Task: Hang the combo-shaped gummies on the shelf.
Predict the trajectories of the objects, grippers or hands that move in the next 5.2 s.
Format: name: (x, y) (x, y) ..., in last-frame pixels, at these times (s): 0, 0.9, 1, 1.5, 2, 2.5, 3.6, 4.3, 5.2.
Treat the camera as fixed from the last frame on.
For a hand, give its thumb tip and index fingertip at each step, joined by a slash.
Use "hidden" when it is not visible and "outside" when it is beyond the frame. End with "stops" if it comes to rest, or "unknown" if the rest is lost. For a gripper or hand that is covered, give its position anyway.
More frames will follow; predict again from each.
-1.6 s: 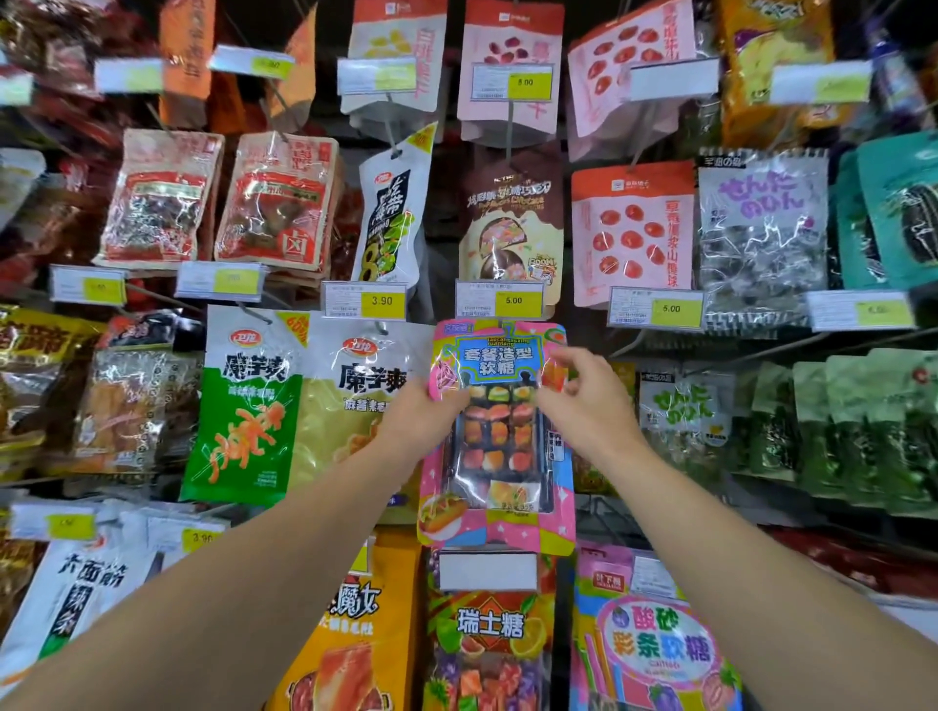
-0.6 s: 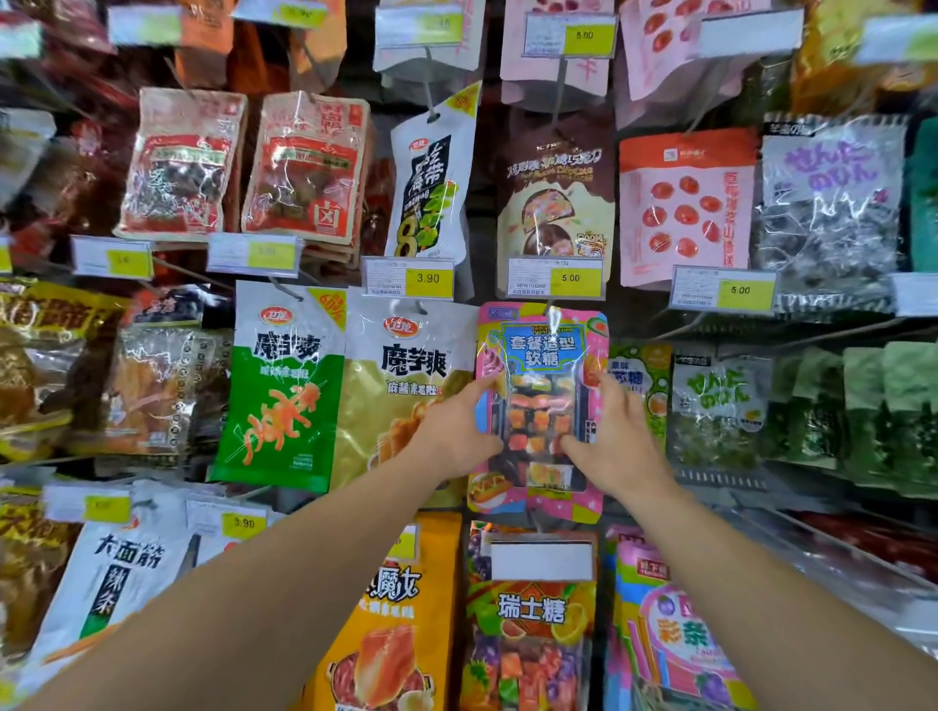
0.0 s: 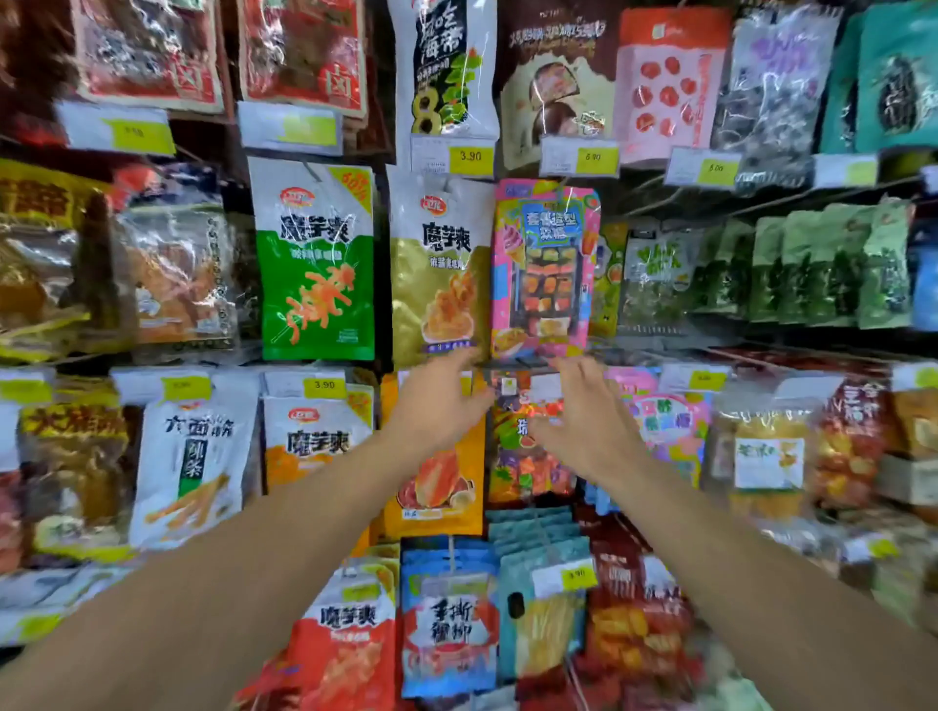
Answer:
left hand: (490, 392)/(476, 351) outside outside outside outside outside outside outside (578, 703)/(556, 671)
right hand: (530, 419)/(552, 365) outside outside outside outside outside outside outside outside

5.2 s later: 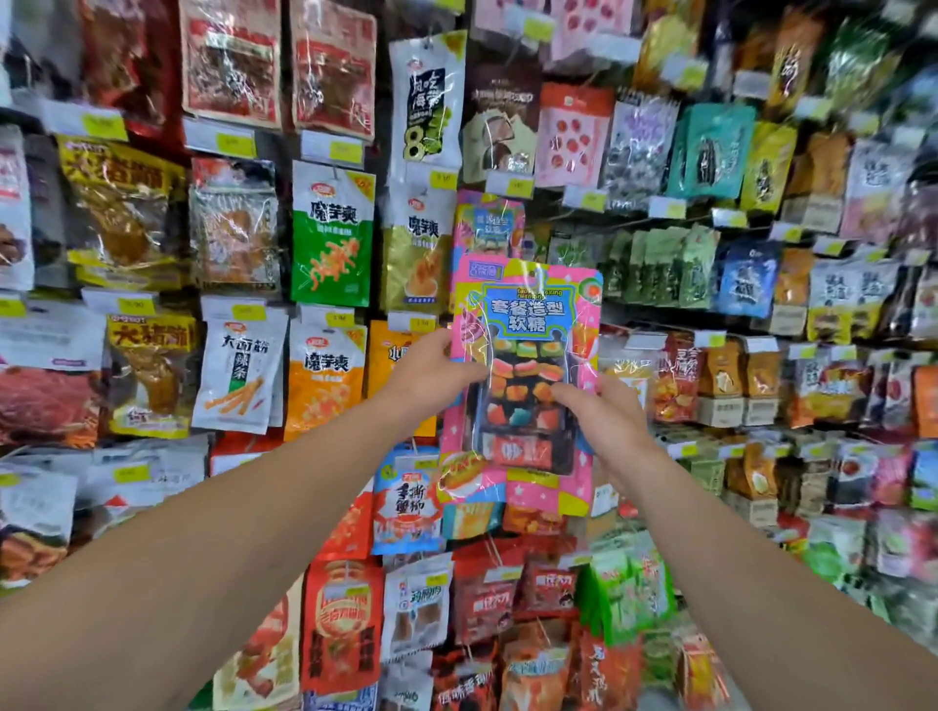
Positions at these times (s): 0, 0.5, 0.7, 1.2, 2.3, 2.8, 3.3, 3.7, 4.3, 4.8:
pink combo-shaped gummy pack: (522, 384) (515, 301) (497, 285) (489, 273) (508, 258) (510, 257) (505, 256) (502, 253) (489, 247) (489, 247)
left hand: (482, 366)/(476, 363) (497, 291)/(487, 292) (479, 276)/(472, 276) (472, 258)/(463, 261) (487, 238)/(481, 243) (484, 258)/(467, 234) (479, 281)/(468, 239) (481, 282)/(469, 255) (442, 379)/(432, 352) (368, 599)/(361, 559)
right hand: (544, 384)/(552, 392) (527, 311)/(534, 317) (520, 286)/(534, 282) (520, 233)/(532, 216) (531, 204)/(534, 185) (508, 267)/(521, 231) (501, 269)/(515, 239) (504, 284)/(525, 251) (471, 387)/(486, 359) (419, 615)/(430, 569)

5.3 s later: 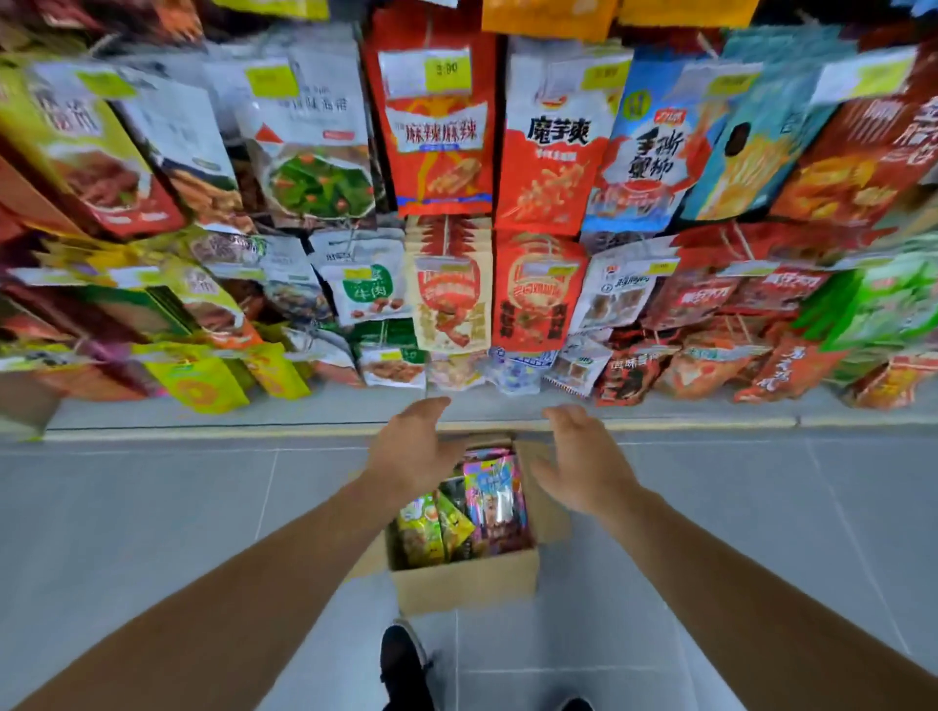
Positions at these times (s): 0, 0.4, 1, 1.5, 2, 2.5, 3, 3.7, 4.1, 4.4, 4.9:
pink combo-shaped gummy pack: (494, 501) (494, 501) (494, 501) (488, 500) (479, 487) (460, 492) (429, 443) (486, 332) (879, 235) outside outside
left hand: (465, 436)/(446, 392) (402, 459)/(397, 430) (454, 498)/(445, 482) (477, 496)/(467, 491) (458, 488)/(465, 490) (432, 473)/(437, 476) (411, 444)/(412, 437) (451, 316)/(447, 313) (795, 172)/(761, 183) outside outside
right hand: (533, 456)/(546, 412) (470, 479)/(483, 451) (491, 497)/(497, 480) (501, 506)/(509, 489) (501, 501)/(511, 487) (464, 486)/(466, 481) (437, 435)/(438, 429) (510, 320)/(510, 318) outside/(912, 134) outside unknown

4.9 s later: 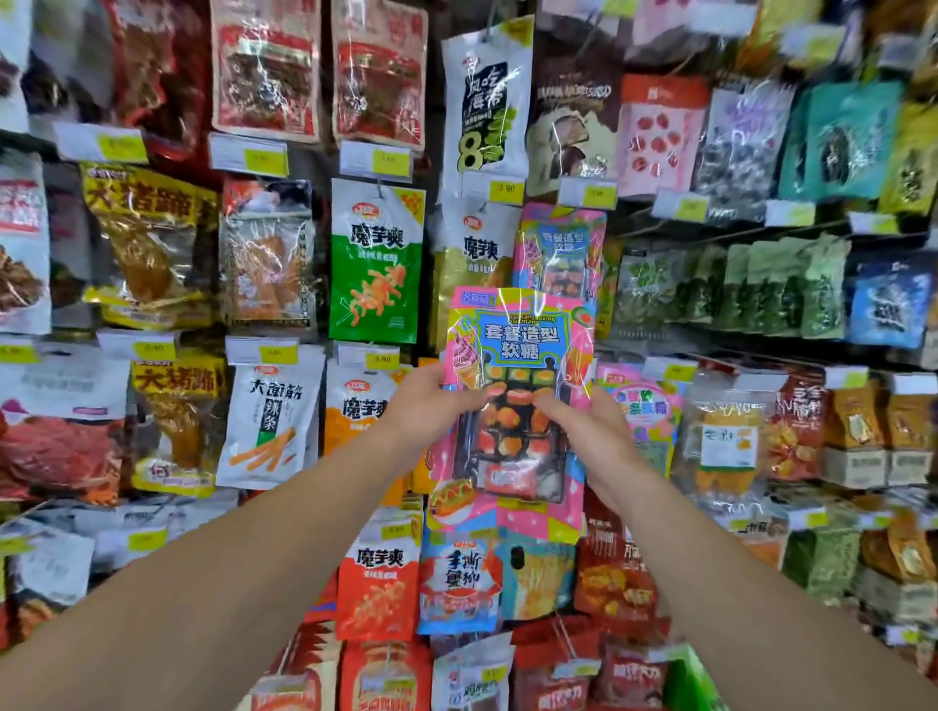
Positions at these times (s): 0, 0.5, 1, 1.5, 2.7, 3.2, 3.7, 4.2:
pink combo-shaped gummy pack: (513, 415) (527, 347) (553, 318) (558, 298) (572, 285) (572, 286) (565, 283) (567, 278)
left hand: (492, 396)/(493, 383) (520, 331)/(511, 316) (552, 304)/(530, 294) (548, 287)/(543, 277) (565, 256)/(552, 256) (551, 274)/(539, 289) (539, 308)/(538, 262) (538, 315)/(525, 283)
right hand: (527, 382)/(561, 371) (580, 290)/(599, 277) (602, 222)/(625, 195) (603, 216)/(615, 188) (626, 197)/(625, 174) (588, 291)/(604, 244) (573, 300)/(596, 256) (563, 318)/(584, 281)

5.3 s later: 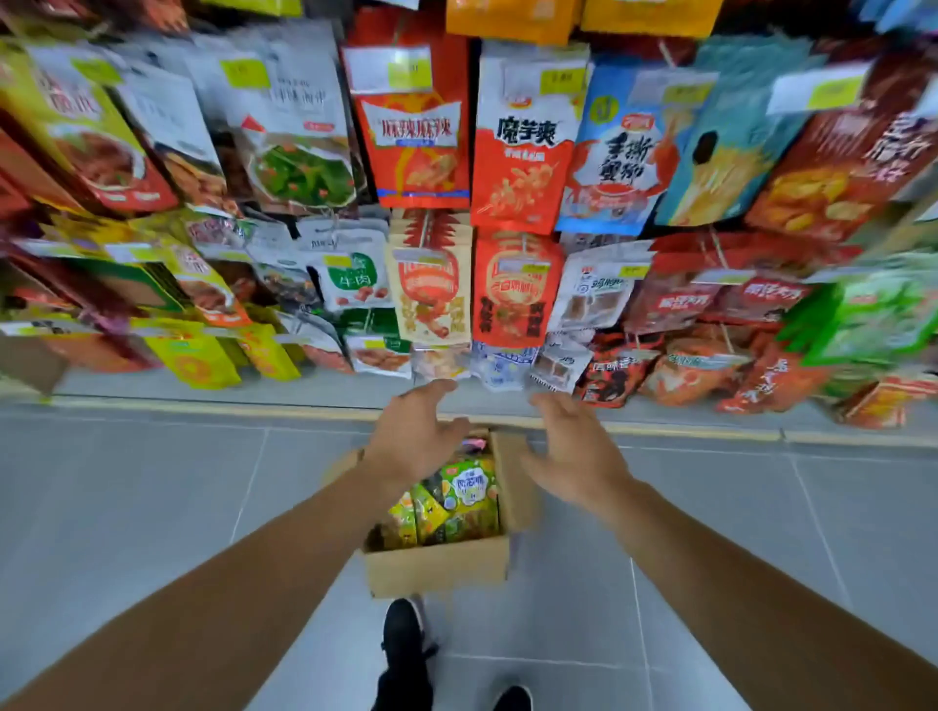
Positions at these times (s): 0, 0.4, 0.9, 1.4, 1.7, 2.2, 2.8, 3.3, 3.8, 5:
pink combo-shaped gummy pack: (472, 443) (472, 443) (472, 443) (472, 443) (439, 466) (426, 477) (431, 446) (418, 388) (462, 348) outside
left hand: (466, 417)/(456, 380) (377, 458)/(377, 435) (379, 464)/(376, 452) (416, 463)/(410, 457) (428, 459)/(429, 462) (419, 480)/(423, 478) (401, 430)/(412, 445) (370, 360)/(360, 371) (410, 331)/(406, 339) outside
right hand: (520, 448)/(532, 399) (444, 483)/(459, 453) (427, 478)/(436, 455) (446, 462)/(450, 444) (453, 457)/(450, 449) (434, 463)/(439, 470) (426, 460)/(430, 456) (397, 395)/(400, 394) (475, 370)/(477, 363) outside

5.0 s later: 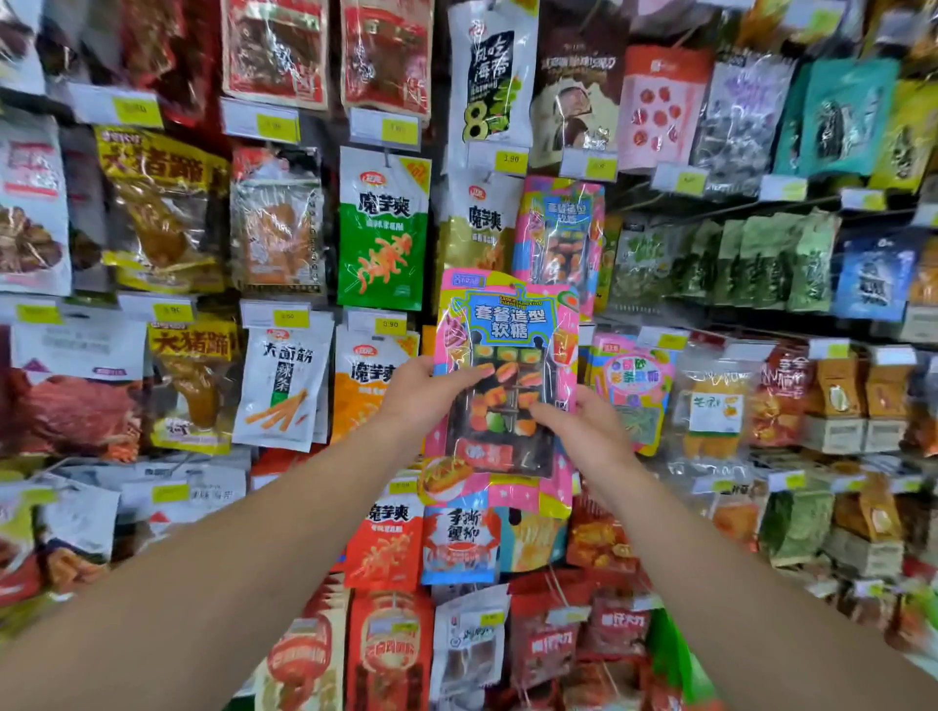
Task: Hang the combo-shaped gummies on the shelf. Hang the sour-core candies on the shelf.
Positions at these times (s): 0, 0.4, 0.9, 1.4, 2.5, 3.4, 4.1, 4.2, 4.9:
pink combo-shaped gummy pack: (503, 391) (484, 322) (515, 279) (547, 259) (575, 253) (572, 247) (540, 253) (540, 253) hidden
left hand: (483, 369)/(472, 377) (476, 301)/(468, 302) (508, 262)/(500, 264) (543, 240)/(531, 237) (551, 249)/(534, 256) (540, 289)/(533, 246) (430, 435)/(427, 399) (409, 474)/(405, 439) outside
right hand: (521, 400)/(532, 392) (530, 320)/(542, 311) (566, 221)/(586, 212) (603, 164)/(618, 148) (579, 268)/(603, 222) (575, 277)/(599, 239) (456, 467)/(480, 422) (439, 507)/(462, 461) outside

